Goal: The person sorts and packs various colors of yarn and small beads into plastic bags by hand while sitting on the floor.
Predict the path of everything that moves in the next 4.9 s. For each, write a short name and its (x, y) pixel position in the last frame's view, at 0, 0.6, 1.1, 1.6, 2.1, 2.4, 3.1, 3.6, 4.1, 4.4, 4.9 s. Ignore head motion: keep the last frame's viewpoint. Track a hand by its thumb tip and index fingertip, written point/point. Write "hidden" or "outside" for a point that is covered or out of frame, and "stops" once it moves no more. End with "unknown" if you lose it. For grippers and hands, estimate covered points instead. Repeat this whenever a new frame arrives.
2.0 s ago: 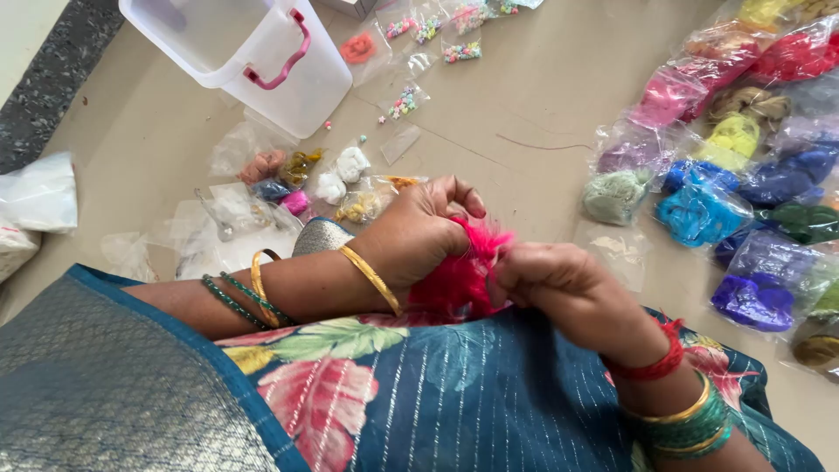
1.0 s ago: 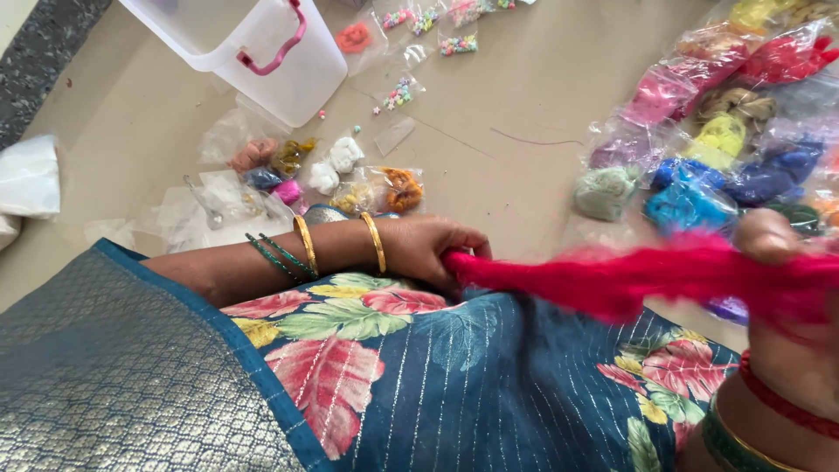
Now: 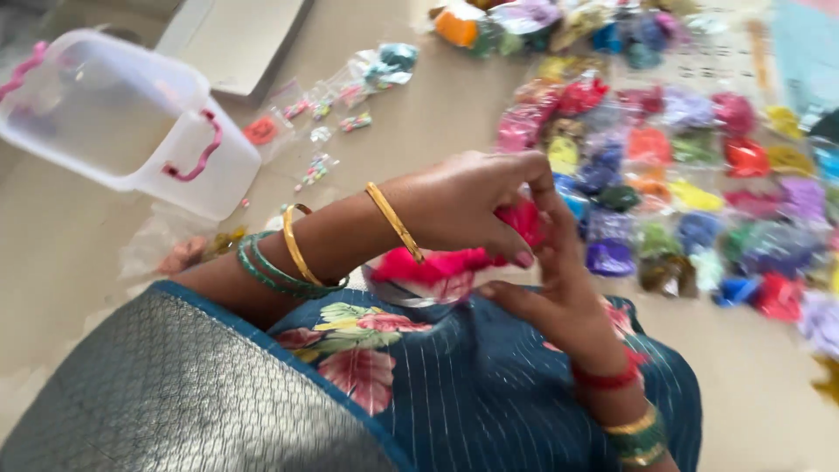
bright pink yarn bundle: (459, 260) (616, 280) outside (640, 456) (645, 415) (663, 377) (623, 377) (637, 346) (619, 362) (623, 413) (716, 348)
left hand: (526, 252)/(538, 191) (648, 254)/(655, 158) (664, 455)/(823, 440) (628, 333)/outside (655, 293)/(731, 271) (642, 228)/(682, 228) (654, 327)/(737, 320) (658, 209)/(689, 220) (696, 265)/(731, 260) (688, 385)/(816, 291) (615, 263)/(645, 263)
right hand: (493, 277)/(541, 182) (668, 379)/(661, 346) (743, 456)/(745, 396) (685, 387)/(713, 353) (761, 403)/(765, 384) outside (717, 351)/(715, 331) outside (684, 348)/(704, 277) (696, 327)/(682, 318) (734, 422)/(705, 402)

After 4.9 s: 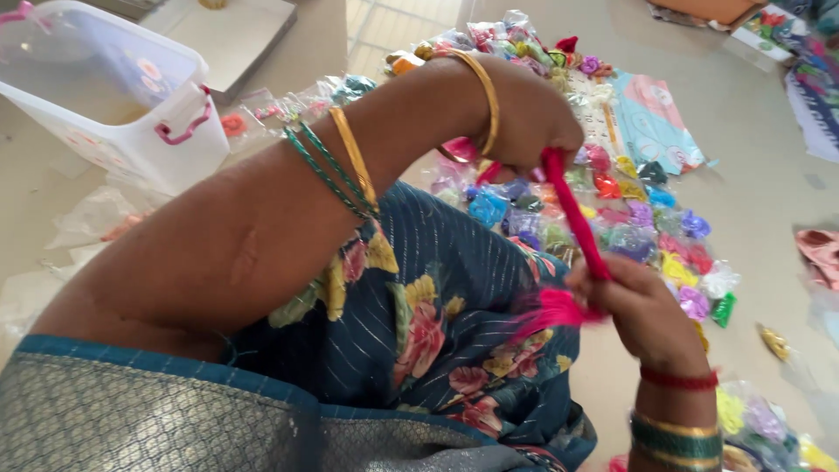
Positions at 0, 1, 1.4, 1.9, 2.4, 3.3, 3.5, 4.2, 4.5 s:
bright pink yarn bundle: (581, 233) (608, 230) (513, 259) (572, 218) (515, 256) (539, 210) (542, 198) (554, 258) (535, 264)
left hand: (526, 179)/(541, 180) (581, 166)/(573, 149) (544, 195)/(554, 184) (532, 139)/(549, 140) (537, 183)/(554, 179) (555, 152)/(567, 138) (555, 140)/(568, 123) (476, 143)/(484, 137) (541, 144)/(524, 128)
right hand: (593, 288)/(577, 282) (598, 258)/(587, 233) (617, 380)/(619, 359) (589, 284)/(576, 264) (598, 293)/(604, 241) (603, 293)/(605, 244) (553, 204)/(556, 148) (688, 334)/(676, 312) (642, 285)/(634, 266)

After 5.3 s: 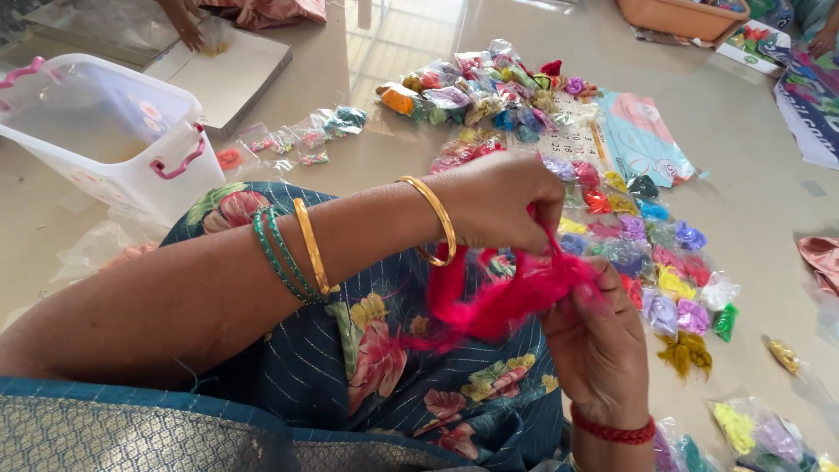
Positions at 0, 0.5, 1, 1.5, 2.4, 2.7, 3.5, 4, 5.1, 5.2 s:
bright pink yarn bundle: (492, 302) (495, 307) (457, 252) (480, 293) (497, 284) (488, 293) (499, 267) (498, 237) (485, 205) (477, 203)
left hand: (538, 257)/(541, 241) (518, 124)/(513, 119) (509, 69)/(493, 66) (552, 216)/(566, 184) (535, 149)/(528, 147) (522, 183)/(514, 179) (535, 113)/(539, 82) outside/(520, 2) outside/(507, 23) outside/(517, 12)
right hand: (586, 285)/(583, 260) (563, 357)/(547, 332) (565, 417)/(542, 397) (593, 341)/(582, 322) (596, 406)/(576, 381) (618, 376)/(577, 336) (626, 401)/(608, 408) (603, 377)/(594, 360) (519, 321)/(534, 291) (517, 321)/(531, 297)

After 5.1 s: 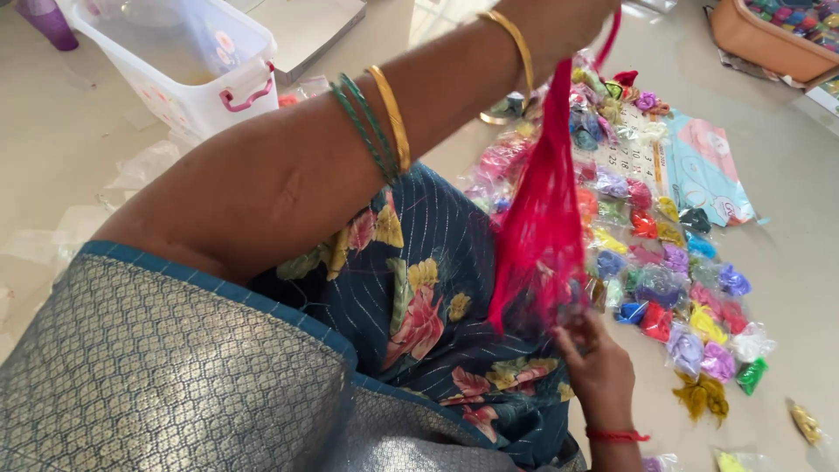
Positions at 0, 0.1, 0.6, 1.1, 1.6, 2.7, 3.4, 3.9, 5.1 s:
bright pink yarn bundle: (541, 216) (534, 214) (516, 231) (587, 246) (619, 312) (588, 312) (564, 310) (582, 290) (580, 317)
left hand: outside/(610, 33) outside/(625, 22) outside/(687, 14) (685, 121)/(746, 87) (592, 253)/(604, 238) (577, 277)/(581, 262) (549, 271)/(553, 261) (552, 238)/(555, 224) (553, 280)/(554, 261)
right hand: (549, 340)/(569, 313) (546, 339)/(565, 317) (672, 321)/(677, 304) (634, 204)/(629, 177) (674, 380)/(664, 365) (626, 334)/(643, 287) (652, 379)/(649, 348) (638, 362)/(612, 342) (629, 357)/(630, 331)

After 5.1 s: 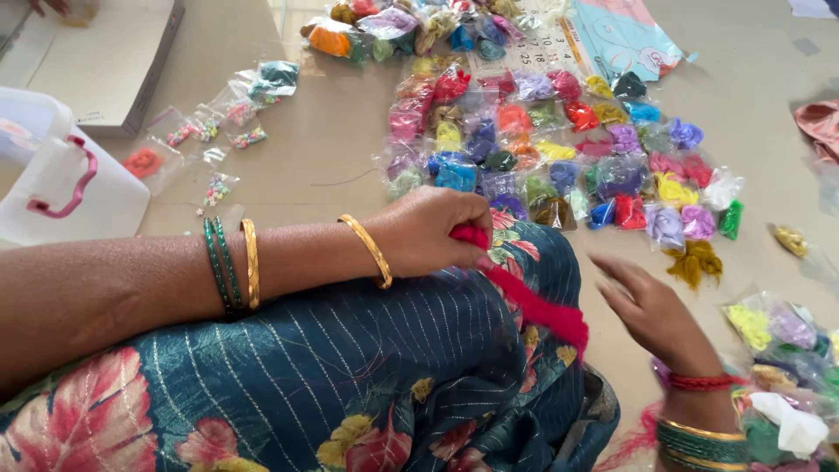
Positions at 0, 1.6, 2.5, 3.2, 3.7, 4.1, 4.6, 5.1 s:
bright pink yarn bundle: (527, 299) (495, 278) (488, 277) (519, 257) (472, 223) (493, 288) (516, 250) (519, 298)
left hand: (483, 268)/(479, 242) (467, 246)/(460, 231) (461, 235)/(444, 218) (456, 224)/(436, 211) (487, 230)/(465, 225) (471, 233)/(440, 226) (481, 248)/(465, 229) (481, 263)/(466, 242)

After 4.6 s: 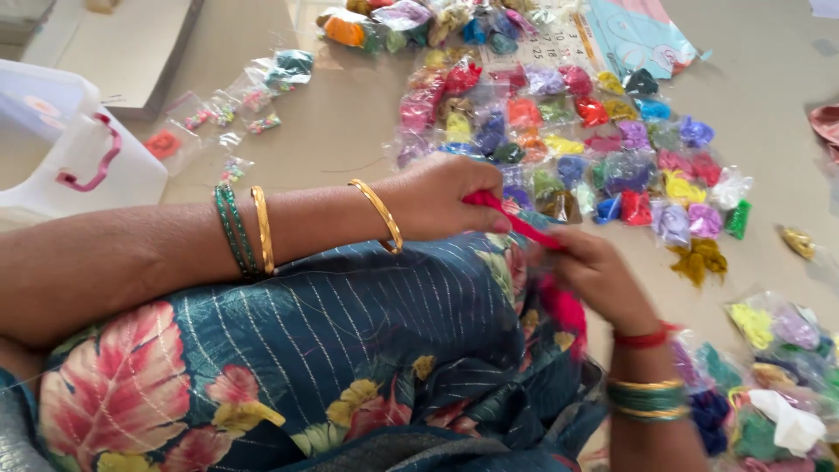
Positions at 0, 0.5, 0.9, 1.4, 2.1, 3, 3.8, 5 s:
bright pink yarn bundle: (535, 239) (537, 285) (550, 237) (501, 230) (525, 281) (526, 271) (525, 287) (531, 288)
left hand: (503, 234)/(487, 215) (501, 249)/(486, 228) (491, 232)/(474, 209) (507, 241)/(487, 223) (484, 239)/(466, 222) (484, 225)/(464, 214) (475, 222)/(453, 208) (479, 236)/(464, 218)
right hand: (554, 263)/(538, 254) (580, 274)/(573, 238) (635, 267)/(632, 252) (537, 250)/(556, 200) (603, 316)/(611, 278) (632, 334)/(629, 310) (607, 347)/(611, 329) (586, 286)/(582, 247)

